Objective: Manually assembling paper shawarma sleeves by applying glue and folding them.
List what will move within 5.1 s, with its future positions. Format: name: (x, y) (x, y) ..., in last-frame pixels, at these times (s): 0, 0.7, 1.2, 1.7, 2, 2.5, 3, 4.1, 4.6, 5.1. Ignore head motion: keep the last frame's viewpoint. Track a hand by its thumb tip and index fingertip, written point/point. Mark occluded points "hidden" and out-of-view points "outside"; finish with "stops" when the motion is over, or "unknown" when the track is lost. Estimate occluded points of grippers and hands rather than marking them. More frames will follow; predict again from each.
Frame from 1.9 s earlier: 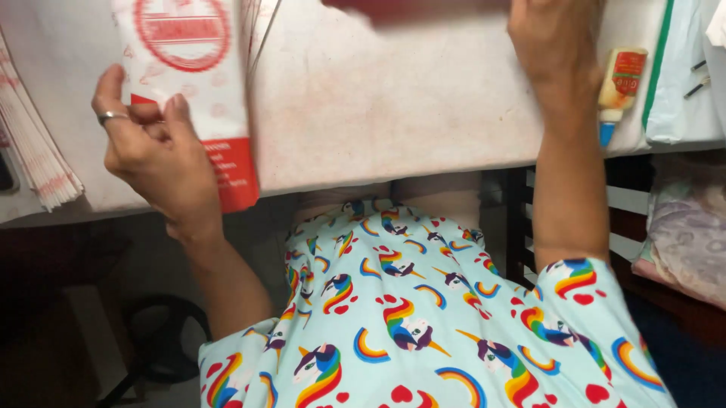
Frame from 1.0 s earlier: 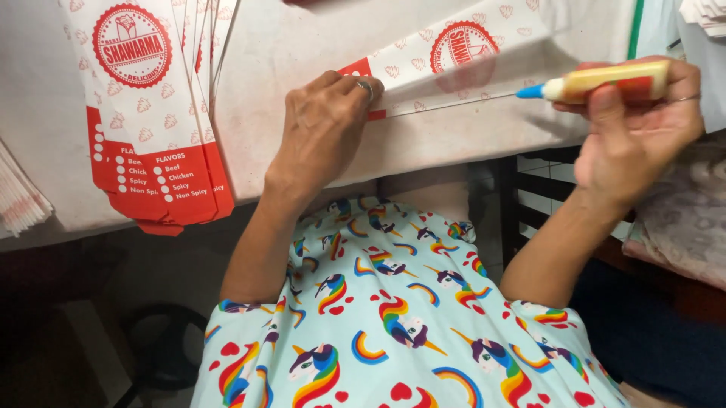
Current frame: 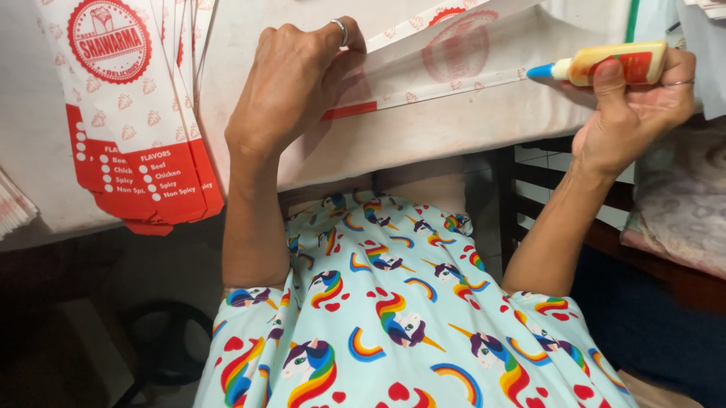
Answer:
glue bottle with blue nozzle: (605, 66) (402, 82) (596, 16) (599, 37) stops
red and white shawarma sleeve: (429, 59) (424, 50) (425, 47) (425, 52) (425, 53) (428, 53) (431, 56) (410, 72) (423, 62) (397, 79)
left hand: (356, 61)/(346, 56) (355, 72)/(351, 62) (360, 105)/(365, 91) (367, 101)/(371, 87) (368, 100)/(370, 89) (374, 112)/(371, 90) (368, 129)/(371, 97) (309, 119)/(284, 69) (369, 106)/(358, 54) (331, 137)/(369, 84)
right hand: (606, 62)/(636, 62) (395, 91)/(418, 73) (561, 39)/(560, 51) (511, 74)/(507, 70) (509, 76)/(507, 74) (514, 81)/(511, 73) (446, 86)/outside (438, 92)/outside (464, 60)/outside (475, 110)/(538, 35)

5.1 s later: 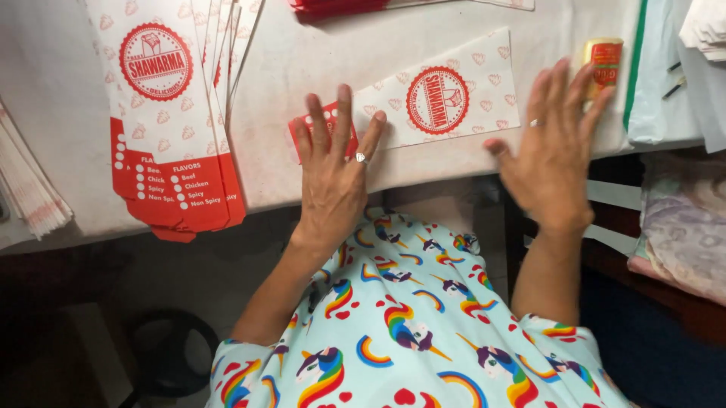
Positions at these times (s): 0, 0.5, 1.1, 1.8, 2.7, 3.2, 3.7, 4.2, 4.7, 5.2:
glue bottle with blue nozzle: (602, 68) (602, 68) (602, 68) (583, 109) (599, 112) (388, 115) (604, 70) (595, 76) stops
red and white shawarma sleeve: (168, 100) (307, 104) (436, 80) (436, 74) (441, 67) (430, 75) (438, 70) (436, 73) (437, 75) (432, 80)
left hand: (346, 157)/(384, 111) (268, 131)/(234, 93) (366, 117)/(366, 95) (372, 111)/(371, 99) (361, 59)/(354, 55) (360, 68)/(354, 60) (371, 114)/(371, 97) (365, 114)/(372, 93) (367, 113)/(367, 87) (363, 113)/(363, 93)
right hand: (484, 138)/(544, 71) outside (600, 75)/(645, 53) (586, 122)/(623, 101) (607, 105)/(629, 112) (383, 120)/(402, 109) (612, 56)/(658, 38) (515, 106)/(512, 100) (517, 108)/(512, 103) (500, 109)/(509, 110)

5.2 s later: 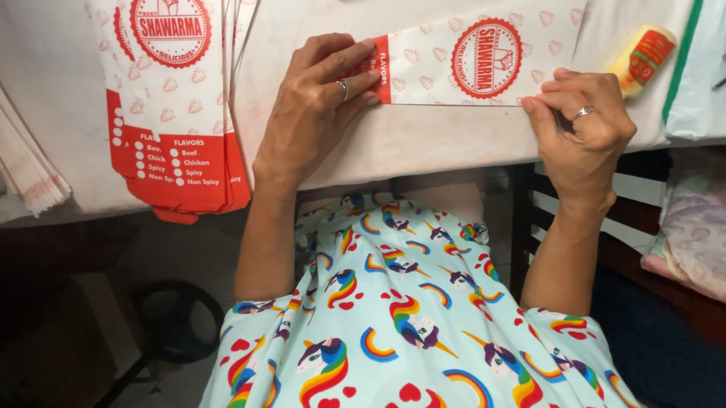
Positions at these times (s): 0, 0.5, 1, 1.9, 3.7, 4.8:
glue bottle with blue nozzle: (640, 62) (640, 62) (640, 62) (640, 62) (640, 62) (595, 93)
red and white shawarma sleeve: (181, 77) (181, 77) (181, 77) (181, 77) (174, 85) (463, 54)
left hand: (378, 97)/(380, 75) (377, 96)/(381, 73) (455, 100)/(464, 73) (361, 98)/(365, 29) (148, 97)/(82, 60) (380, 63)/(377, 55)
right hand: (525, 99)/(537, 101) (478, 88)/(492, 16) (470, 106)/(500, 16) (460, 118)/(501, 9) unknown

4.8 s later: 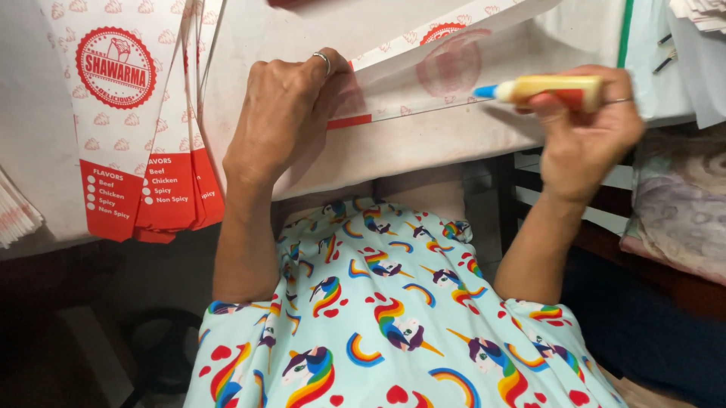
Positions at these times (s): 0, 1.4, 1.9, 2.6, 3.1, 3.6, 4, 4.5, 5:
glue bottle with blue nozzle: (547, 93) (358, 123) (595, 49) (595, 64) stops
red and white shawarma sleeve: (422, 66) (415, 70) (415, 66) (418, 67) (419, 69) (417, 74) (418, 75) (417, 78) (412, 80)
left hand: (343, 80)/(339, 73) (334, 89)/(336, 78) (350, 122)/(351, 108) (347, 113)/(352, 105) (348, 118)/(350, 104) (363, 109)/(343, 119) (365, 112)/(352, 77) (416, 94)/(408, 33) (310, 133)/(279, 81)
right hand: (540, 94)/(574, 75) (356, 131)/(371, 111) (573, 54)/(593, 20) (497, 89)/(491, 86) (496, 90)/(492, 90) (478, 86)/(499, 93) (429, 103)/(430, 24) (434, 106)/(449, 14) (427, 113)/(450, 16)

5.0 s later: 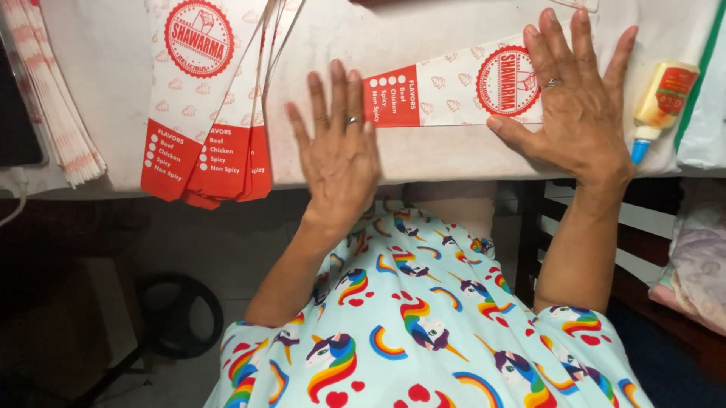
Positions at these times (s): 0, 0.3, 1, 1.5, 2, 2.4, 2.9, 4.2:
glue bottle with blue nozzle: (661, 104) (661, 104) (661, 104) (661, 104) (661, 104) (661, 104) (667, 92) (637, 102)
red and white shawarma sleeve: (476, 87) (471, 91) (444, 105) (446, 103) hidden hidden hidden hidden
red and white shawarma sleeve: (189, 75) (189, 75) (189, 75) (189, 75) (233, 55) (487, 79) (484, 71) (479, 75)
left hand: (369, 125)/(352, 71) (391, 133)/(403, 65) (424, 136)/(418, 72) (443, 167)/(449, 109) (221, 71)/(172, 22) (399, 103)/(408, 68) (429, 113)/(429, 88) (414, 73)/(403, 71)
right hand: (488, 121)/(530, 29) (493, 130)/(532, 28) (488, 137)/(561, 44) (562, 142)/(632, 89) unknown

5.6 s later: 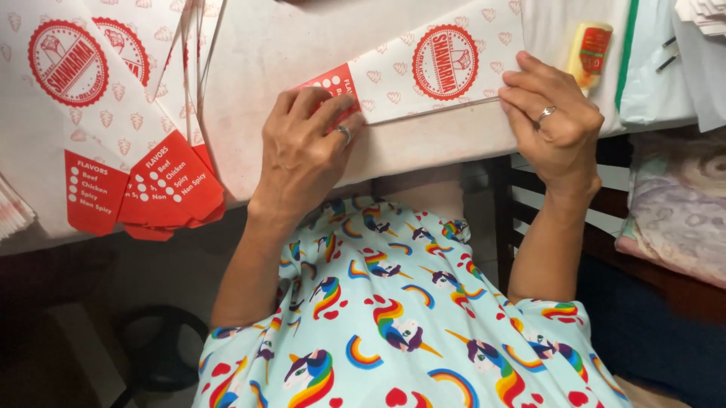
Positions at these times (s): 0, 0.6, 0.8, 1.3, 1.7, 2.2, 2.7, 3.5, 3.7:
red and white shawarma sleeve: (415, 73) (420, 70) (419, 71) (418, 78) (420, 82) (419, 86) (418, 82) (418, 84) (411, 92)
left hand: (356, 123)/(356, 118) (346, 125)/(348, 119) (347, 123)/(347, 120) (339, 127)/(340, 123) (341, 131)/(343, 126) (324, 133)/(325, 134) (392, 92)/(368, 61) (370, 118)/(361, 73) (367, 121)/(358, 76)
right hand: (505, 98)/(502, 95) (510, 93)/(508, 91) (511, 93)/(509, 93) (501, 92)/(508, 95) (496, 109)/(505, 62) (501, 121)/(505, 16) (498, 117)/(503, 10) (387, 175)/(405, 57) (455, 104)/(501, 3)

